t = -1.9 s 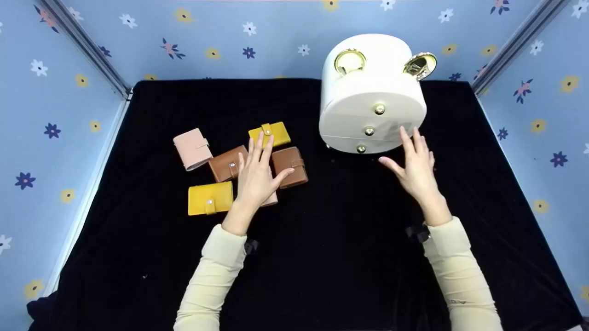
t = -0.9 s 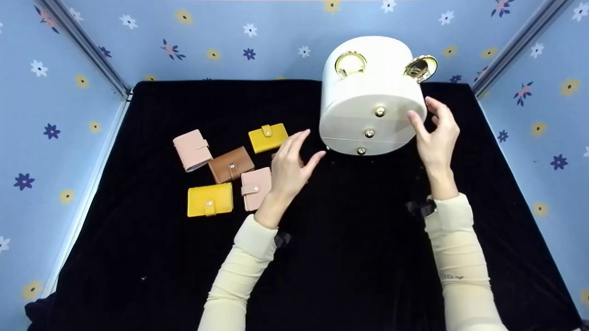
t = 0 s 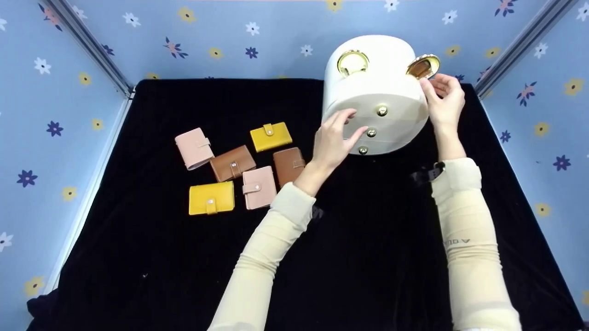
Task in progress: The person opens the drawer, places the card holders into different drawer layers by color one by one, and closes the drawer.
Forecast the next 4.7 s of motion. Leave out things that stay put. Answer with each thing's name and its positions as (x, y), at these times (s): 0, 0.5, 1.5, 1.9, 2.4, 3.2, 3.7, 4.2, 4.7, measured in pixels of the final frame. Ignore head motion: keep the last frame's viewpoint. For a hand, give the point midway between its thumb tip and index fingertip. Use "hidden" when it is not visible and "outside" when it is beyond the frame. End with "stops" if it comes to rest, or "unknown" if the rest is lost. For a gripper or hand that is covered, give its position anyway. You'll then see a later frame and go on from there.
white arched drawer with gold knob: (379, 108) (379, 108) (379, 107) (379, 112) (380, 120) (381, 134) stops
left hand: (355, 116) (373, 112) (377, 109) (376, 113) (378, 124) (380, 140) (381, 148) (373, 152) (347, 160)

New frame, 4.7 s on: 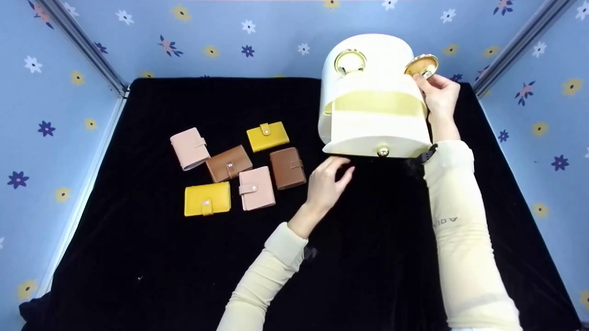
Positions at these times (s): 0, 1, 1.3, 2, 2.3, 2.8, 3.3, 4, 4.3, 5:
dark brown leather card holder: (288, 168) (288, 168) (288, 168) (289, 165) (289, 165) (289, 166) (290, 166) (295, 148) (298, 137) (330, 101)
left hand: (345, 160) (291, 158) (288, 156) (287, 156) (286, 156) (287, 157) (289, 158) (289, 144) (293, 133) (323, 100)

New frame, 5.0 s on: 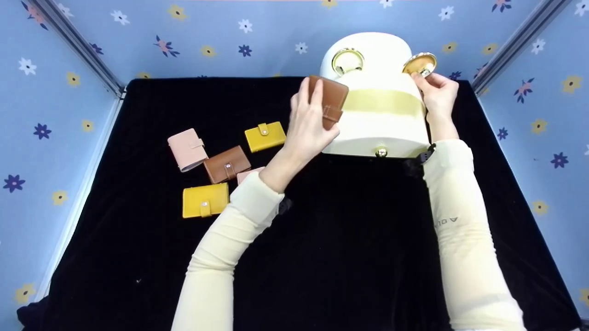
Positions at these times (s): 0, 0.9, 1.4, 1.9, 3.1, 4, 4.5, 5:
dark brown leather card holder: (328, 101) (372, 89) (387, 94) (390, 125) stops
left hand: (321, 100) (363, 87) (378, 94) (383, 100) (302, 116) (245, 140) (229, 149) (227, 159)

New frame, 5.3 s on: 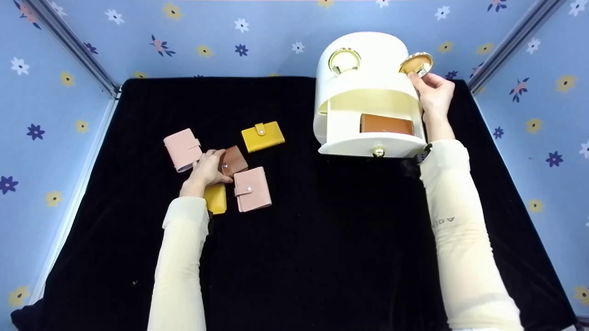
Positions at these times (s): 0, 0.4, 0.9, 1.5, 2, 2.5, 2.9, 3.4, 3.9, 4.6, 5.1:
brown card holder with silver snap: (226, 163) (226, 163) (228, 160) (238, 154) (253, 149) (268, 144) (284, 136) (313, 117) (339, 104) (377, 96) (385, 96)
left hand: (222, 160) (221, 161) (221, 158) (231, 152) (243, 148) (257, 144) (272, 134) (301, 117) (328, 103) (363, 96) (373, 95)

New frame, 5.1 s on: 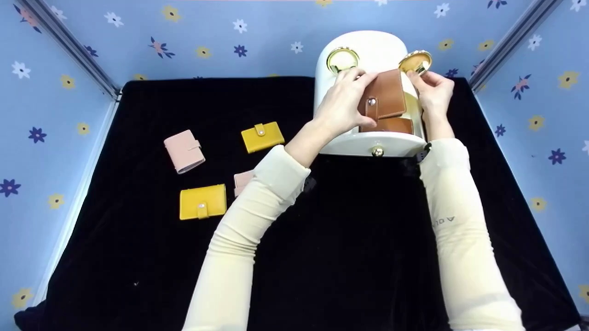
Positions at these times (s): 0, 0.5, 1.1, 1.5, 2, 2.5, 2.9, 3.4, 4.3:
white arched drawer with gold knob: (373, 137) (373, 137) (373, 137) (373, 137) (373, 137) (373, 137) (373, 137) (371, 133) (370, 117)
brown card holder with silver snap: (382, 95) (355, 112) stops
left hand: (371, 94) (374, 91) (380, 112) (377, 135) (372, 156) (372, 160) (374, 154) (371, 149) (370, 128)

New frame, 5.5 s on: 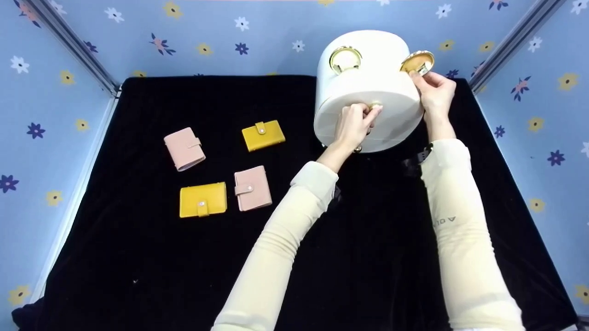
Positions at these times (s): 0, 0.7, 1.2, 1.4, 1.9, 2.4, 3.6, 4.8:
white rectangular drawer with gold knob: (370, 128) (370, 128) (370, 128) (370, 128) (367, 128) (367, 133) (368, 147) (369, 153)
left hand: (371, 110) (372, 113) (361, 126) (359, 130) (363, 131) (365, 137) (365, 159) (365, 173)

